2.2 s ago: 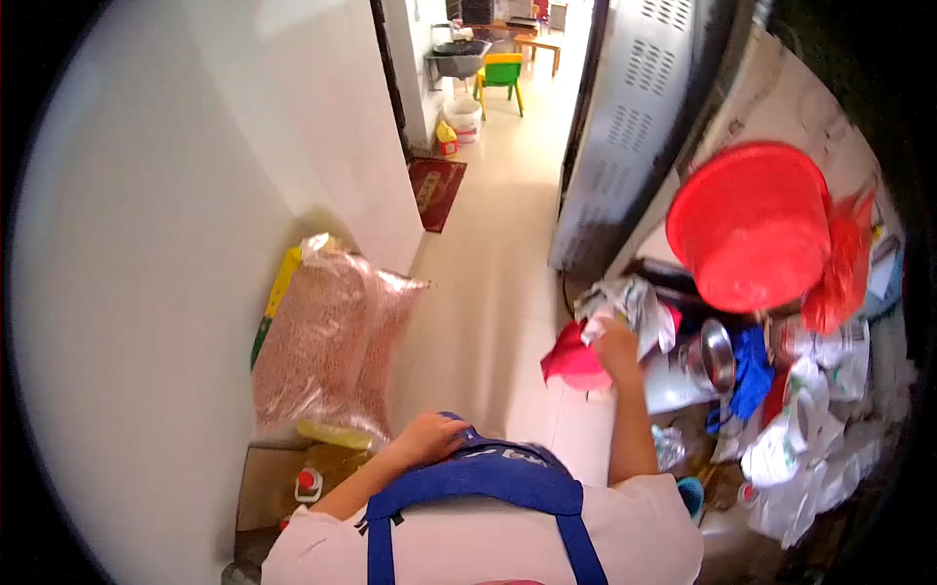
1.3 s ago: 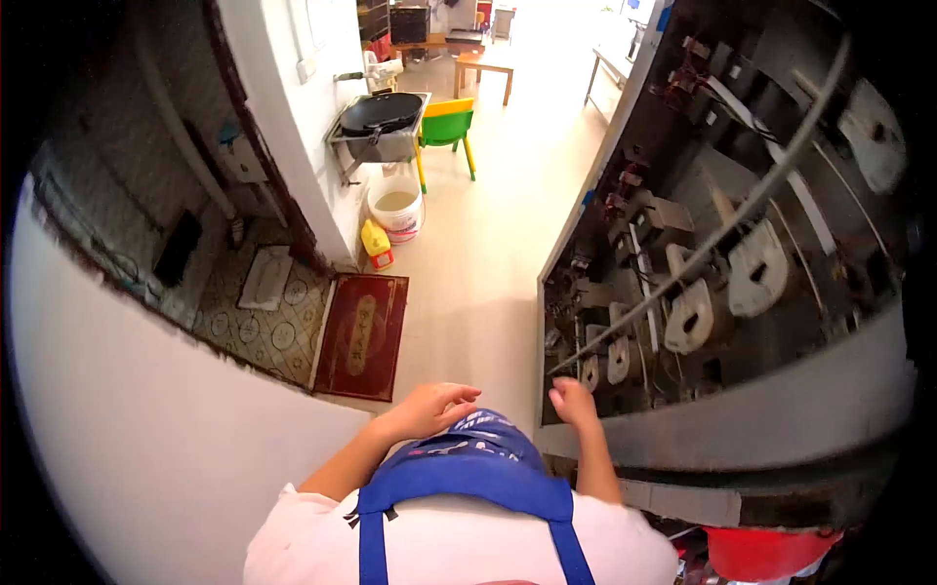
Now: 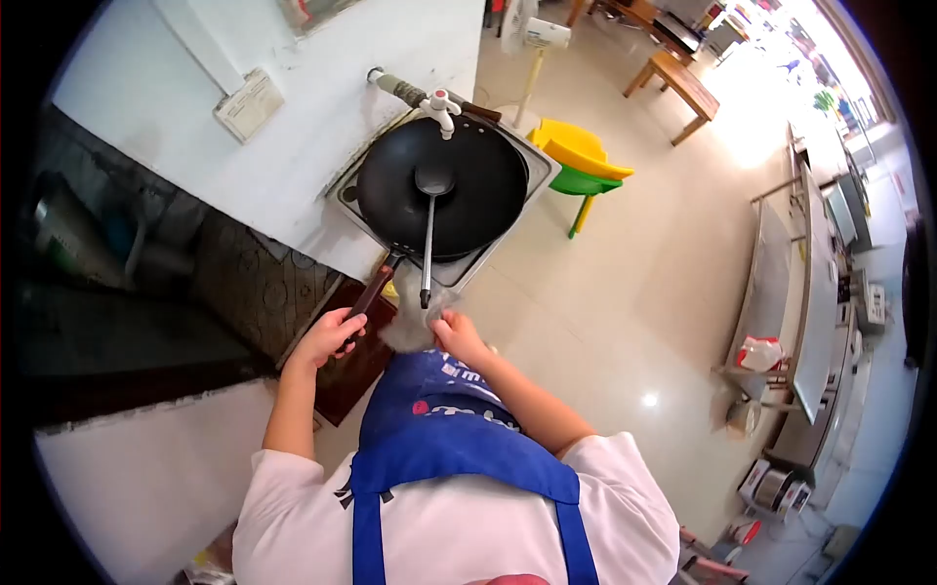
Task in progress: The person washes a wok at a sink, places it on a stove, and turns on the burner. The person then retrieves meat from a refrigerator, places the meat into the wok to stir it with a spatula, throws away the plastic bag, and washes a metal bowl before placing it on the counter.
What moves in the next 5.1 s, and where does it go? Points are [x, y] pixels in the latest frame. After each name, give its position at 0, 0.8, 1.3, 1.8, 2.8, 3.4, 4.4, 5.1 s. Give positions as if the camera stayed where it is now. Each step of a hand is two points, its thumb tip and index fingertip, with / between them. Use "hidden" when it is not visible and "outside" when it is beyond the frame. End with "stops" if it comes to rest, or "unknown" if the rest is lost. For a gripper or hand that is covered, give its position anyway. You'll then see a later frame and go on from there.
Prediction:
long metal spatula: [429, 230] [431, 217] [435, 232] [385, 236] [391, 243] [380, 237] [405, 244] [393, 239]
gray dishcloth: [416, 320] [445, 90] [458, 50] [446, 151] [447, 172] [415, 195] [441, 188] [438, 145]
left hand: [359, 316]/[363, 321] [427, 252]/[442, 255] [441, 267]/[456, 262] [395, 300]/[380, 301] [365, 303]/[354, 297] [355, 302]/[345, 292] [387, 292]/[376, 291] [365, 284]/[353, 287]
right hand: [436, 319]/[438, 330] [435, 105]/[440, 77] [450, 93]/[431, 79] [458, 173]/[454, 170] [456, 185]/[452, 176] [426, 226]/[421, 199] [442, 182]/[435, 177] [443, 110]/[457, 108]

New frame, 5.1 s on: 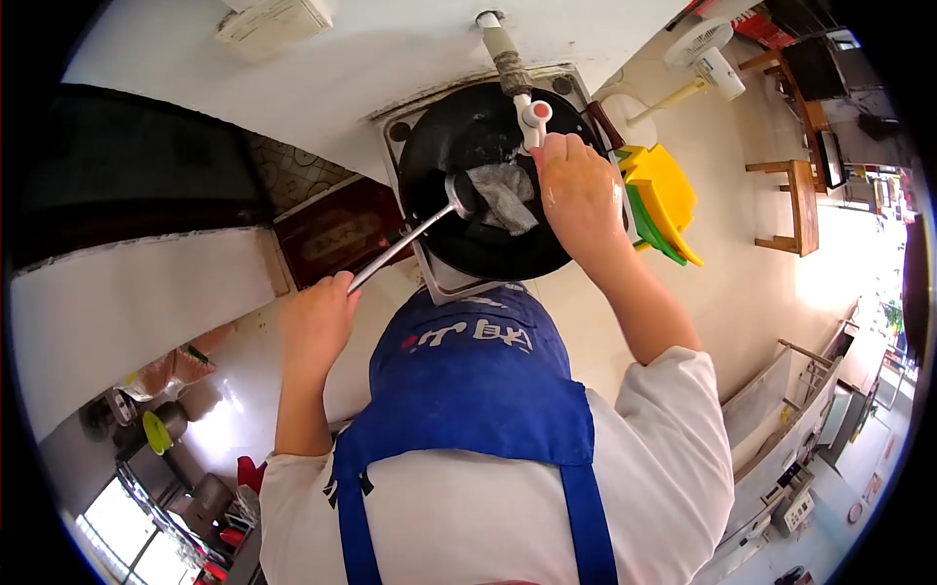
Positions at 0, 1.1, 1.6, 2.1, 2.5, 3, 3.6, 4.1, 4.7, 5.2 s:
black wok with wooden handles: [498, 183] [500, 182] [502, 182] [501, 181] [501, 181] [500, 182] [500, 182] [502, 182] [484, 200] [447, 226]
long metal spatula: [414, 234] [402, 207] [407, 204] [402, 207] [417, 231] [409, 248] [425, 220] [421, 223] [397, 210] [447, 159]
gray dishcloth: [504, 197] [466, 101] [529, 209] [499, 142] [471, 168] [508, 149] [528, 169] [591, 136] [596, 186] [525, 217]
left hand: [354, 295]/[340, 291] [346, 276]/[337, 269] [346, 275]/[335, 264] [340, 271]/[329, 259] [366, 280]/[351, 278] [386, 300]/[384, 318] [390, 297]/[386, 306] [363, 272]/[359, 267] [295, 250]/[287, 242] [315, 180]/[289, 178]
right hand: [538, 154]/[555, 164] [446, 145]/[450, 105] [495, 251]/[514, 214] [484, 179]/[485, 146] [477, 189]/[469, 167] [514, 169]/[511, 146] [531, 163]/[528, 152] [596, 126]/[598, 121] [580, 166]/[579, 158] [503, 207]/[496, 201]

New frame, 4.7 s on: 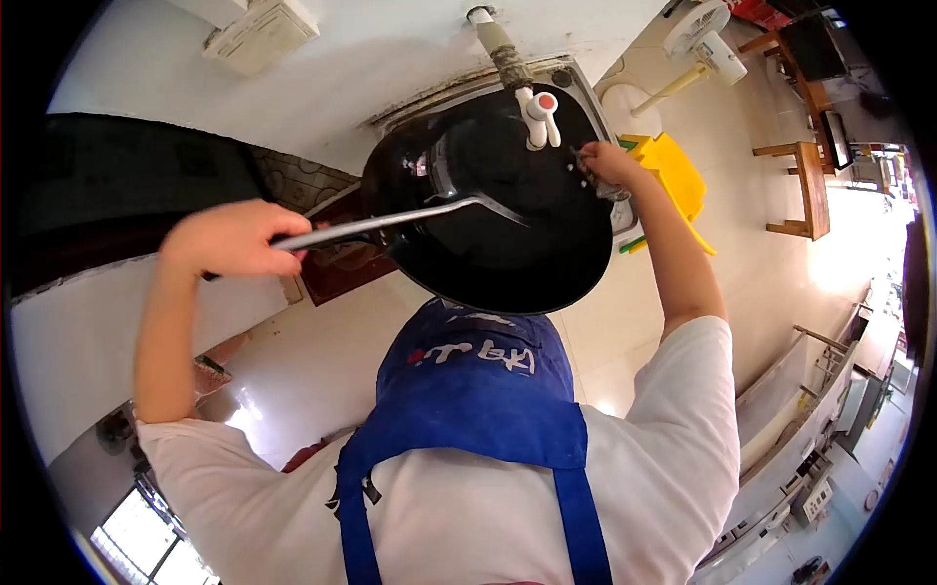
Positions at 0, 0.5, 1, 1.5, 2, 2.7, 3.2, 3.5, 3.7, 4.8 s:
black wok with wooden handles: [488, 202] [451, 231] [550, 215] [517, 187] [525, 205] [471, 199] [462, 221] [444, 234] [438, 227] [599, 200]
long metal spatula: [395, 219] [438, 167] [474, 169] [450, 213] [465, 229] [403, 287] [383, 289] [370, 302] [361, 291] [442, 274]
gray dishcloth: [603, 180] [534, 215] hidden hidden hidden hidden hidden hidden hidden hidden
white faucet lever with red cap: [549, 116] [549, 116] [549, 116] [528, 105] [542, 111] [542, 111] [547, 111] [536, 113] [530, 118] [530, 118]
left hand: [294, 267]/[286, 259] [294, 205]/[270, 204] [357, 204]/[335, 219] [342, 282]/[316, 272] [322, 328]/[306, 315] [324, 378]/[320, 369] [318, 383]/[311, 385] [309, 403]/[303, 401] [302, 396]/[296, 395] [419, 331]/[426, 334]
right hand: [586, 161]/[584, 153] [510, 206]/[502, 201] [516, 181]/[512, 181] [522, 120]/[522, 88] [504, 143]/[515, 149] [552, 103]/[557, 79] [560, 122]/[545, 90] [538, 137]/[525, 96] [540, 115]/[527, 101] [635, 82]/[644, 83]

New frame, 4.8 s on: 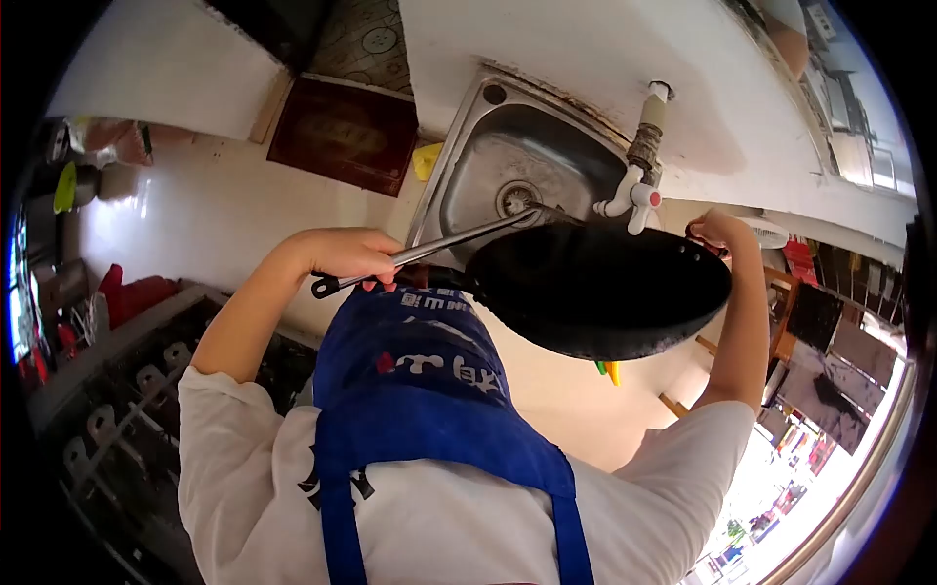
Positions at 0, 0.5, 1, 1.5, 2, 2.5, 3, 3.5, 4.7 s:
black wok with wooden handles: [599, 290] [572, 309] [266, 296] [138, 222] [139, 215] [219, 254] [404, 242] [426, 205] [436, 243]
long metal spatula: [447, 243] [415, 250] [174, 282] [120, 251] [114, 246] [153, 229] [347, 200] [366, 160] [356, 206]
white faucet lever with red cap: [644, 208] [644, 208] [644, 208] [644, 208] [644, 208] [644, 208] [644, 208] [605, 195] [613, 197]
left hand: [385, 275]/[387, 282] [362, 284]/[358, 285] [141, 307]/[142, 296] [99, 286]/[101, 291] [93, 272]/[96, 260] [114, 220]/[116, 205] [199, 204]/[206, 188] [190, 168]/[201, 153] [210, 211]/[217, 194]
right hand: [693, 236]/[696, 241] [689, 262]/[686, 268] [490, 232]/[502, 210] [189, 125]/[198, 129] [203, 134]/[226, 126] [385, 258]/[409, 263] [559, 209]/[582, 232] [570, 197]/[615, 205] [614, 210]/[618, 219]

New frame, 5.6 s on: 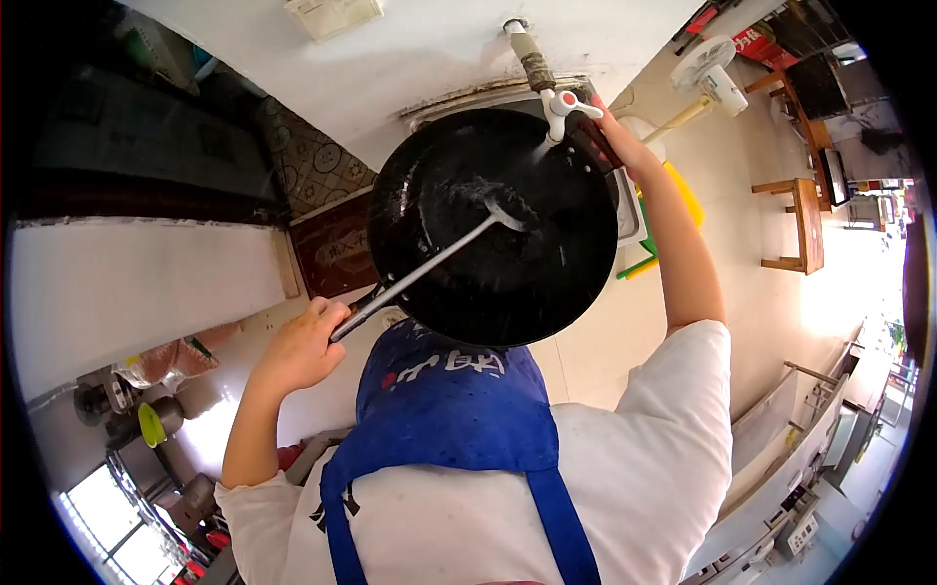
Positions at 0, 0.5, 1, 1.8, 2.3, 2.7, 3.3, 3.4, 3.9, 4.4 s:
black wok with wooden handles: [492, 227] [484, 217] [490, 221] [494, 227] [494, 225] [510, 221] [502, 223] [499, 224] [494, 225] [455, 225]
long metal spatula: [430, 265] [431, 279] [434, 280] [435, 276] [437, 277] [449, 275] [439, 270] [434, 269] [410, 280] [378, 264]
left hand: [335, 346]/[338, 321] [324, 347]/[335, 326] [326, 347]/[334, 330] [329, 364]/[338, 347] [330, 374]/[338, 359] [350, 366]/[359, 358] [340, 374]/[347, 365] [336, 372]/[342, 365] [322, 349]/[326, 363] [288, 341]/[301, 333]
right hand: [596, 98]/[581, 130] [591, 100]/[580, 125] [600, 98]/[591, 129] [603, 100]/[597, 131] [602, 101]/[598, 129] [603, 99]/[602, 116] [600, 101]/[598, 124] [599, 102]/[600, 126] [601, 102]/[596, 125] [581, 119]/[570, 132]

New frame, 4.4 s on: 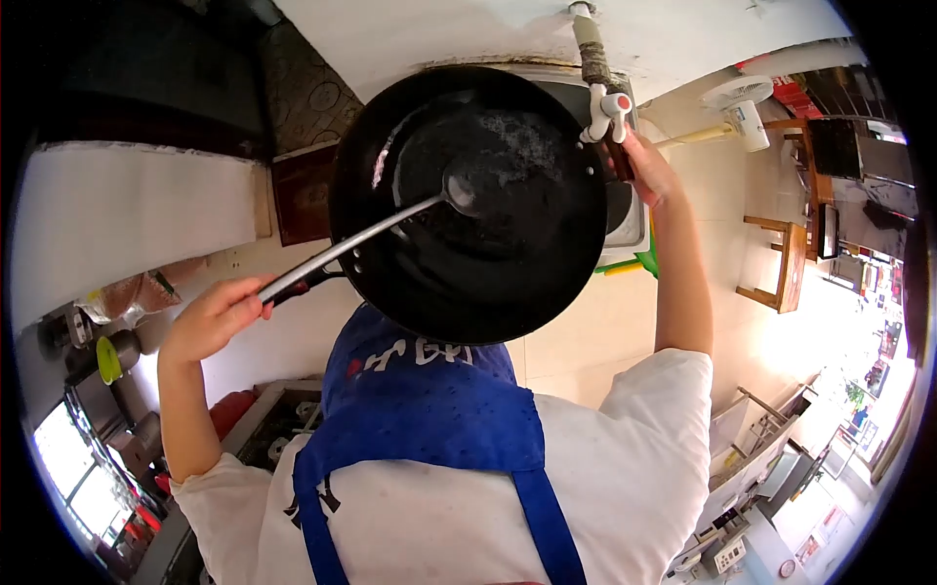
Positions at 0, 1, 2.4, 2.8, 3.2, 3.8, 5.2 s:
black wok with wooden handles: [467, 205] [241, 308] [109, 420] [101, 425] [90, 422] [78, 413] [65, 392]
long metal spatula: [373, 231] [227, 315] [123, 432] [111, 439] [98, 432] [84, 421] [72, 401]
left hand: [263, 308]/[276, 297] [205, 374]/[203, 365] [136, 463]/[137, 461] [123, 463]/[123, 462] [107, 454]/[106, 452] [91, 439]/[90, 438] [75, 417]/[75, 416]
right hand: [618, 122]/[599, 129] [292, 211]/[296, 213] [85, 381]/[88, 383] [83, 390]/[85, 391] [74, 394]/[76, 394] [66, 389]/[67, 390] [56, 373]/[58, 373]

